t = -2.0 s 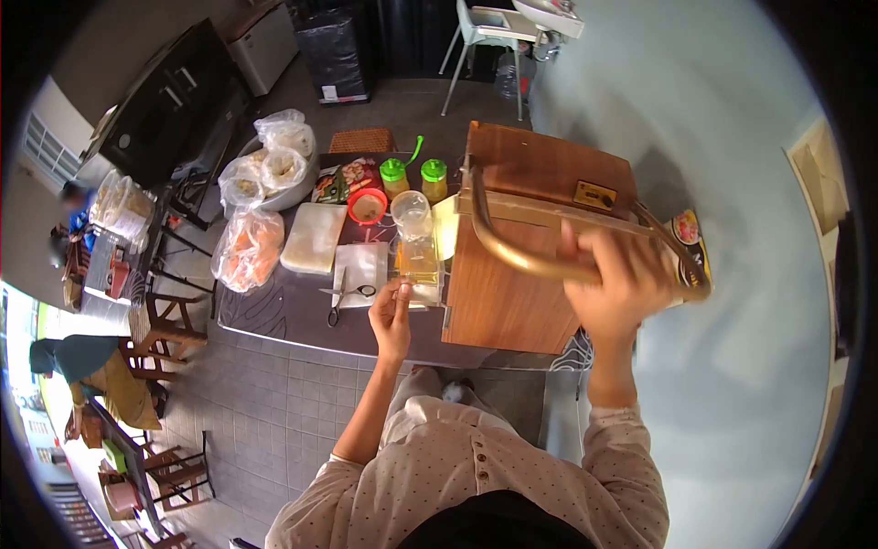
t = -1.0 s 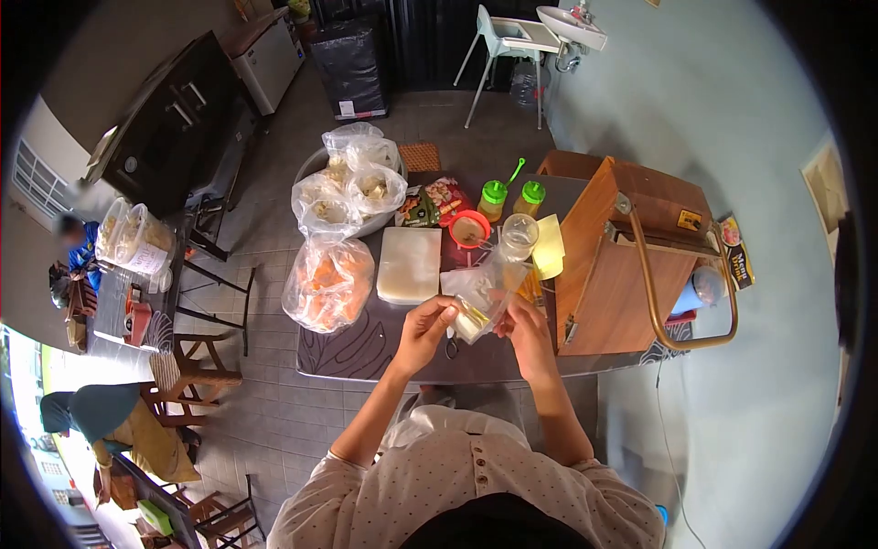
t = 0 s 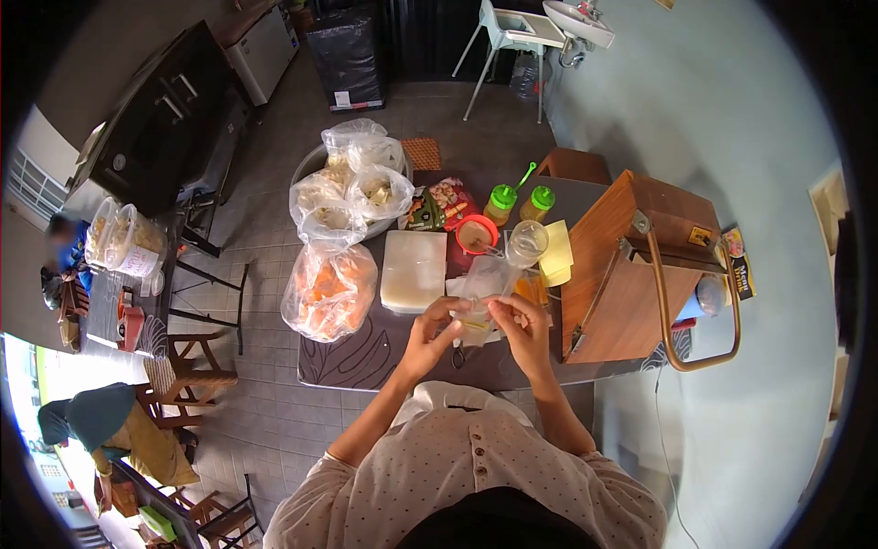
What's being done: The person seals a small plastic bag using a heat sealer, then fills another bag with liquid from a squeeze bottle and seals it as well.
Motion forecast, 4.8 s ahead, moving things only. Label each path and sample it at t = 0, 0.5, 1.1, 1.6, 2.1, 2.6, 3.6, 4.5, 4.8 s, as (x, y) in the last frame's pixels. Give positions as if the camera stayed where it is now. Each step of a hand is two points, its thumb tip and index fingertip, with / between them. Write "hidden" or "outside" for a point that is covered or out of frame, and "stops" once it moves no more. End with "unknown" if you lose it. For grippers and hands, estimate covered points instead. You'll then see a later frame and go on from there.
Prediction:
small clear plastic bag: (480, 299) (437, 267) (417, 246) (422, 242) (422, 255) (433, 263) (468, 282) (463, 301) (457, 301)
squeeze bottle with green cap: (499, 206) (499, 206) (499, 206) (499, 206) (500, 196) (521, 259) (493, 314) (521, 280) (526, 261)
left hand: (465, 323)/(474, 319) (439, 264)/(447, 262) (406, 235)/(413, 232) (417, 223)/(426, 222) (413, 235)/(424, 247) (431, 243)/(443, 244) (461, 261)/(470, 263) (469, 293)/(455, 286) (470, 298)/(460, 287)
right hand: (494, 308)/(486, 302) (513, 275)/(513, 263) (531, 213)/(548, 190) (498, 202)/(519, 172) (493, 192)/(520, 166) (518, 250)/(548, 212) (477, 315)/(522, 251) (507, 291)/(542, 226) (509, 275)/(494, 230)

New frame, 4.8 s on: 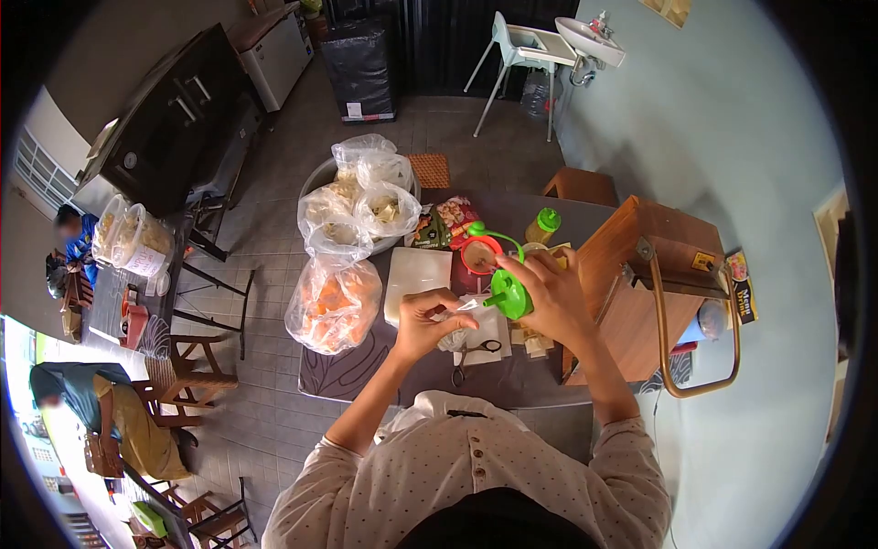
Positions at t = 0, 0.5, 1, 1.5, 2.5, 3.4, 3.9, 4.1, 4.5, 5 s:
small clear plastic bag: (458, 324) (466, 306) (463, 304) (465, 293) (476, 288) (480, 274) (484, 257) (483, 236) (459, 211) (447, 208)
squeeze bottle with green cap: (528, 285) (531, 249) (505, 230) (517, 201) (532, 199) (543, 193) (536, 199) (528, 196) (509, 206) (508, 215)
left hand: (472, 322)/(462, 311) (474, 298)/(474, 292) (464, 287)/(472, 284) (474, 259)/(486, 261) (485, 255)/(493, 254) (488, 240)/(496, 241) (493, 227)/(502, 229) (484, 212)/(492, 210) (446, 202)/(453, 196) (432, 198)/(439, 188)
right hand: (511, 301)/(497, 257) (510, 267)/(467, 258) (491, 252)/(450, 255) (511, 211)/(493, 201) (528, 202)/(511, 199) (535, 202)/(524, 186) (531, 203)/(531, 176) (508, 206)/(523, 176) (492, 206)/(512, 192) (501, 208)/(524, 199)

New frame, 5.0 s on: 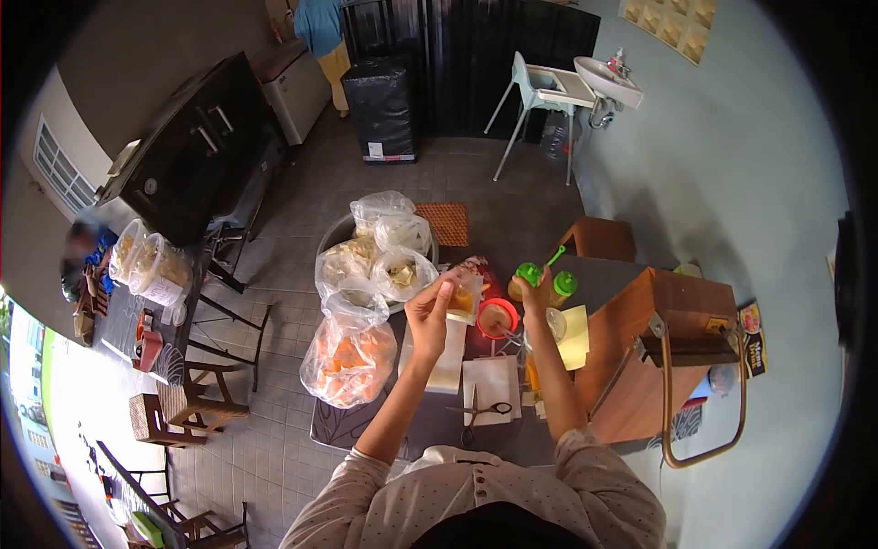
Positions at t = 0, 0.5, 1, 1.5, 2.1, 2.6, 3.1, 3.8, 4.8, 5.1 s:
small clear plastic bag: (462, 295) (493, 331) (501, 354) (460, 338) (453, 322) (467, 343) (470, 355) (486, 341) (502, 313) (494, 284)
squeeze bottle with green cap: (524, 283) (528, 303) (528, 303) (526, 283) (519, 248) (528, 262) (535, 256) (555, 251) (555, 249) (533, 253)
left hand: (448, 285)/(455, 273) (474, 325)/(480, 308) (491, 367)/(498, 351) (450, 353)/(455, 339) (441, 335)/(446, 323) (451, 355)/(459, 341) (455, 368)/(463, 353) (471, 352)/(479, 340) (487, 324)/(495, 316) (482, 300)/(488, 293)
right hand: (517, 276)/(541, 265) (514, 325)/(514, 321) (519, 353)/(518, 347) (511, 283)/(540, 274) (507, 254)/(525, 226) (511, 285)/(510, 259) (518, 284)/(500, 276) (534, 277)/(524, 265) (536, 260)/(543, 235) (514, 262)/(532, 237)

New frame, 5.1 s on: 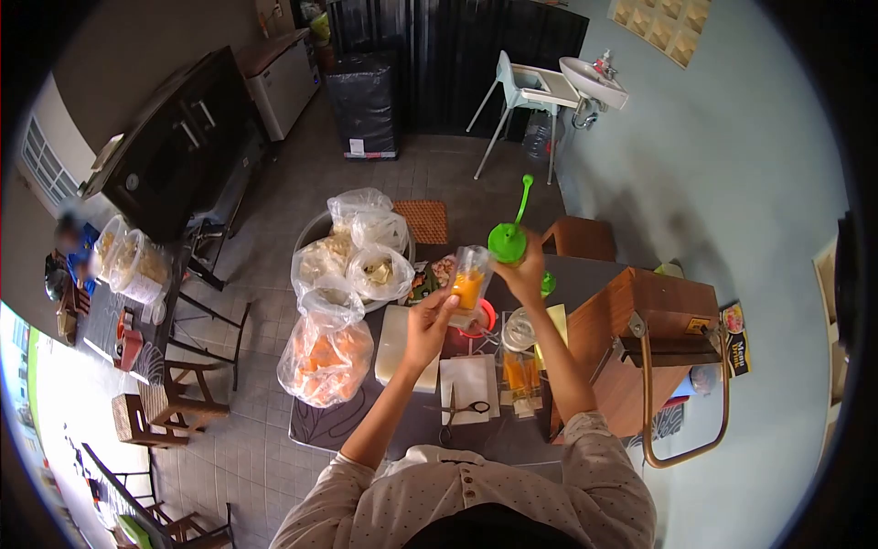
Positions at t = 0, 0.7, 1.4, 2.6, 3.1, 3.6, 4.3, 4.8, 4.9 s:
small clear plastic bag: (469, 283) (447, 312) (573, 423) (627, 377) stops
squeeze bottle with green cap: (510, 251) (506, 282) stops
brass lever handle of heat sealer: (687, 454) (687, 454) (687, 454) (769, 351) (744, 399) (701, 448) (687, 454) stops
left hand: (456, 299)/(463, 292) (435, 328)/(442, 319) (559, 432)/(563, 429) (622, 386)/(619, 385) (622, 379)/(620, 379) (625, 381)/(616, 393) stops
right hand: (491, 260)/(510, 235) (497, 286)/(519, 270) (602, 468)/(610, 459) (769, 366)/(776, 353) (747, 412)/(758, 397) (699, 454)/(710, 444) (683, 461)/(693, 450) stops

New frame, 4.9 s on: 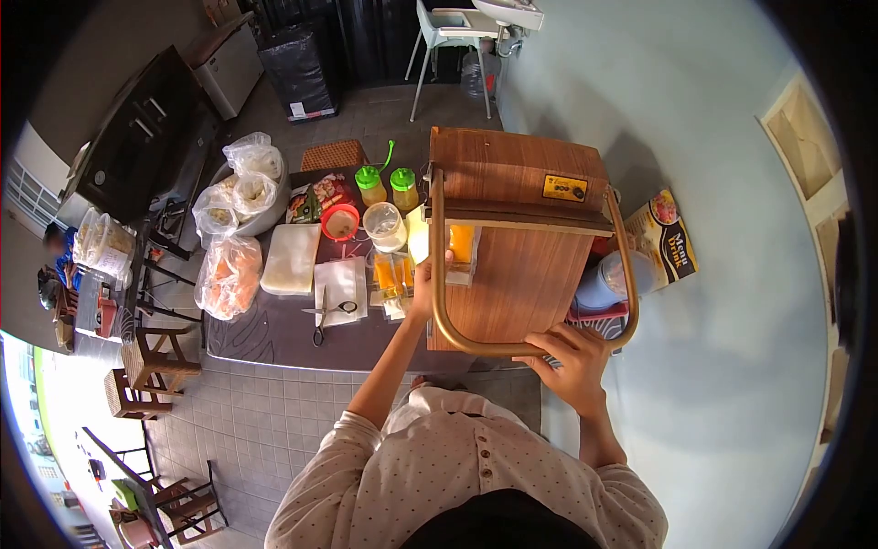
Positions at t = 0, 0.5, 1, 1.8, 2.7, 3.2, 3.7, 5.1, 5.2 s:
brass lever handle of heat sealer: (535, 349) (535, 349) (535, 349) (531, 351) (530, 350) (531, 351) (531, 350) (575, 131) (577, 137)
left hand: (451, 251)/(455, 265) (449, 251)/(454, 266) (451, 250)/(455, 263) (450, 251)/(451, 269) (446, 262)/(449, 247) (451, 250)/(457, 253) (451, 252)/(456, 266) (455, 252)/(462, 255) (454, 250)/(462, 254)
right hand: (522, 358)/(533, 340) (521, 359)/(532, 341) (524, 357)/(534, 342) (524, 346)/(530, 350) (516, 349)/(528, 344) (517, 350)/(527, 345) (516, 349)/(527, 344) (579, 120)/(607, 141) (580, 123)/(608, 145)

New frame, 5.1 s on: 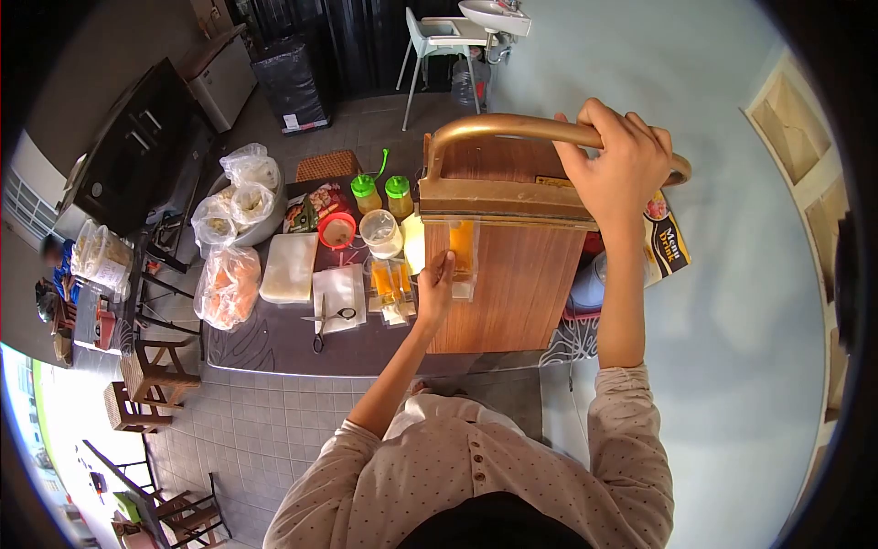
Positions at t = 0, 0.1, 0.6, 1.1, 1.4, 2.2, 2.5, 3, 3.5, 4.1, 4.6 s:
brass lever handle of heat sealer: (560, 130) (562, 135) (554, 191) (545, 326) (535, 339) (527, 346) (530, 345) (527, 345) (527, 345) (528, 345) (559, 215)
left hand: (451, 254)/(458, 257) (450, 252)/(457, 256) (449, 251)/(461, 259) (443, 252)/(444, 275) (450, 252)/(458, 267) (447, 254)/(458, 259) (448, 251)/(459, 265) (446, 251)/(455, 259) (448, 253)/(457, 260) (449, 252)/(457, 257) (451, 243)/(461, 243)
right hand: (563, 119)/(590, 137) (564, 122)/(591, 141) (569, 172)/(594, 192) (550, 299)/(558, 320) (538, 317)/(543, 334) (515, 337)/(523, 338) (511, 339)/(522, 336) (511, 339)/(524, 337) (511, 340)/(524, 336) (511, 340)/(525, 336) (558, 211)/(578, 203)

